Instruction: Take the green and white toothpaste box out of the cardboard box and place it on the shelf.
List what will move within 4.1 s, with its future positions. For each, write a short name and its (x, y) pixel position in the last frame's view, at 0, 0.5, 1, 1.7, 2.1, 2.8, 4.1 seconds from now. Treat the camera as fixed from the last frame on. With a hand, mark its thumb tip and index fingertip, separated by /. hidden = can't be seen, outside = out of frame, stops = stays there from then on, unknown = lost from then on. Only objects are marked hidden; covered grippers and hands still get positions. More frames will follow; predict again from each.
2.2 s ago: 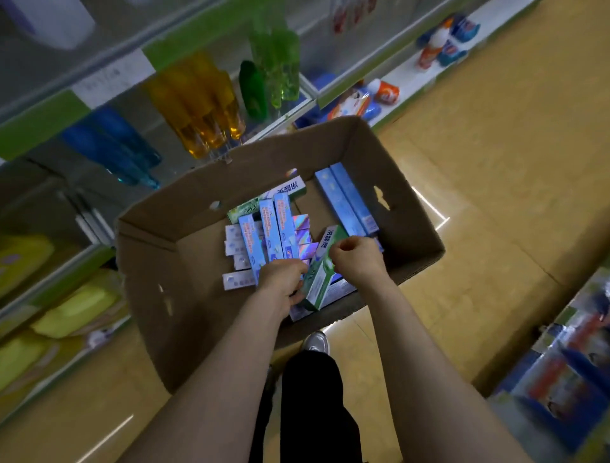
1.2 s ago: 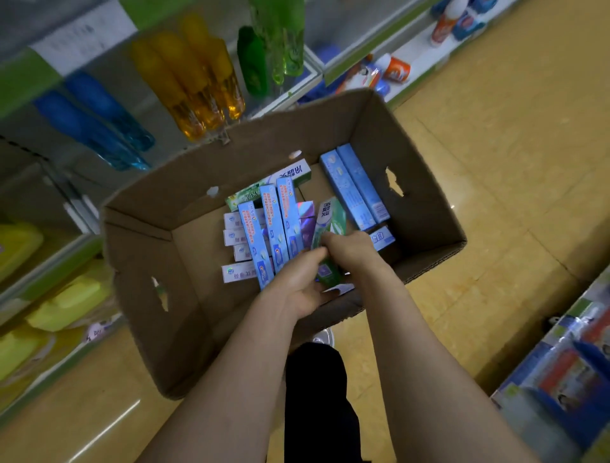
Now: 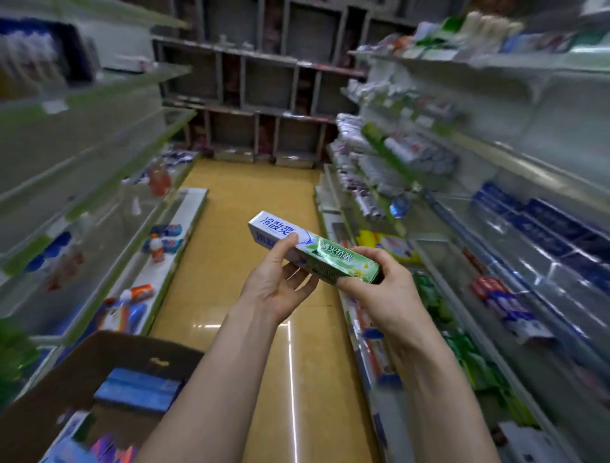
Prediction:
green and white toothpaste box: (315, 250) (483, 215) outside outside outside outside outside
left hand: (304, 239)/(305, 244) (469, 202)/(469, 208) (605, 167)/(605, 172) outside outside outside outside
right hand: (337, 280)/(344, 250) (510, 248)/(521, 222) outside outside outside unknown

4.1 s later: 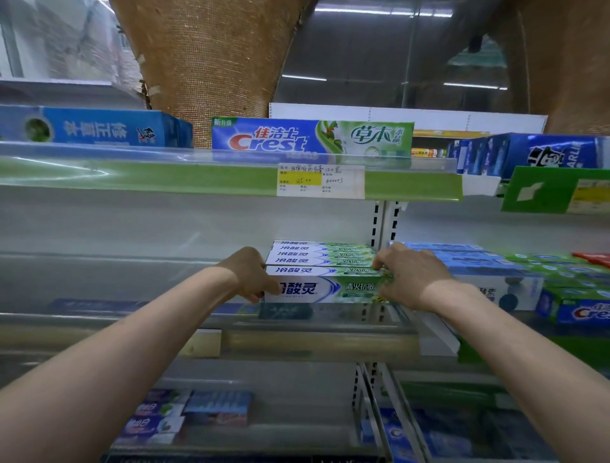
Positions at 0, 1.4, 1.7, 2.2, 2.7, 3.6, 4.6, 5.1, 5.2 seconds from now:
green and white toothpaste box: (326, 286) (316, 285) (317, 284) (315, 284) (319, 283) (311, 287) hidden hidden hidden
left hand: (279, 288)/(273, 284) (276, 214)/(288, 252) (281, 218)/(286, 247) (308, 247)/(290, 236) (293, 267)/(300, 261) (371, 272)/(377, 274) unknown
right hand: (379, 284)/(370, 267) (326, 287)/(338, 251) (326, 287)/(337, 252) (326, 289)/(338, 254) (323, 278)/(320, 258) (392, 278)/(391, 280) unknown

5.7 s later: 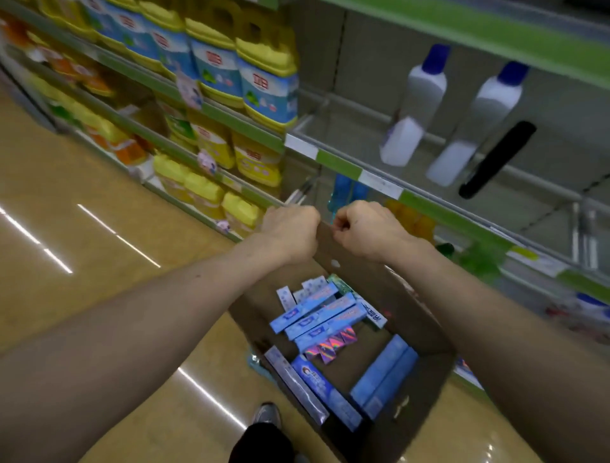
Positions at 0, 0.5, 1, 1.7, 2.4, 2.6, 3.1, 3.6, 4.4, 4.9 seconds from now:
green and white toothpaste box: (357, 301) (357, 301) (357, 301) (357, 299) (357, 267) (353, 240) (323, 173) (221, 57) hidden hidden
left hand: (313, 230)/(314, 226) (340, 254)/(344, 256) (349, 278)/(352, 276) (337, 287)/(340, 279) (335, 257)/(337, 246) (324, 231)/(325, 217) (292, 175)/(278, 153) (176, 66)/(115, 24) unknown
right hand: (337, 227)/(337, 235) (369, 262)/(364, 267) (378, 305)/(375, 301) (375, 310)/(376, 305) (377, 291)/(379, 266) (373, 255)/(376, 236) (350, 184)/(348, 161) (284, 56)/(268, 11) unknown

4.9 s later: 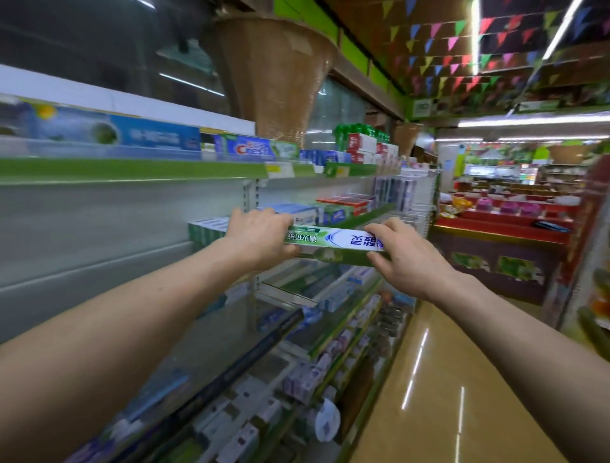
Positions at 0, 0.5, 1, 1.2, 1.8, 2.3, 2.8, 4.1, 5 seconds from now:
green and white toothpaste box: (334, 243) (226, 224) (195, 226) (184, 221) (163, 235) (202, 217) (265, 234) (253, 241) (247, 242)
left hand: (306, 243)/(291, 227) (200, 224)/(180, 212) (160, 214)/(133, 200) (176, 204)/(163, 225) (163, 218)/(173, 239) (200, 221)/(193, 218) (265, 231)/(253, 233) (251, 243)/(226, 228) (246, 240)/(231, 233)
right hand: (365, 248)/(363, 222) (257, 223)/(252, 203) (225, 214)/(221, 206) (202, 212)/(204, 210) (196, 199)/(199, 199) (240, 203)/(232, 189) (289, 226)/(277, 211) (287, 231)/(276, 217) (286, 227)/(277, 217)

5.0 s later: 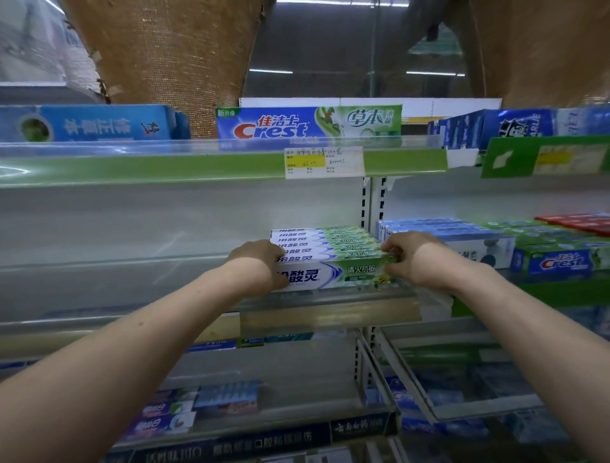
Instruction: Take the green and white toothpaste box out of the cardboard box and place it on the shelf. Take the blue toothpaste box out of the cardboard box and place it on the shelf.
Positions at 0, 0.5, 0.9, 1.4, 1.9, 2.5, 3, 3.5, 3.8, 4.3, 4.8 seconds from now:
left hand: (287, 275)/(281, 259) (286, 274)/(275, 262) (285, 269)/(283, 254) (313, 253)/(310, 244) (463, 297)/(465, 299) unknown
right hand: (384, 267)/(380, 246) (390, 264)/(382, 242) (378, 257)/(369, 245) (366, 252)/(360, 252) (483, 322)/(483, 323) unknown

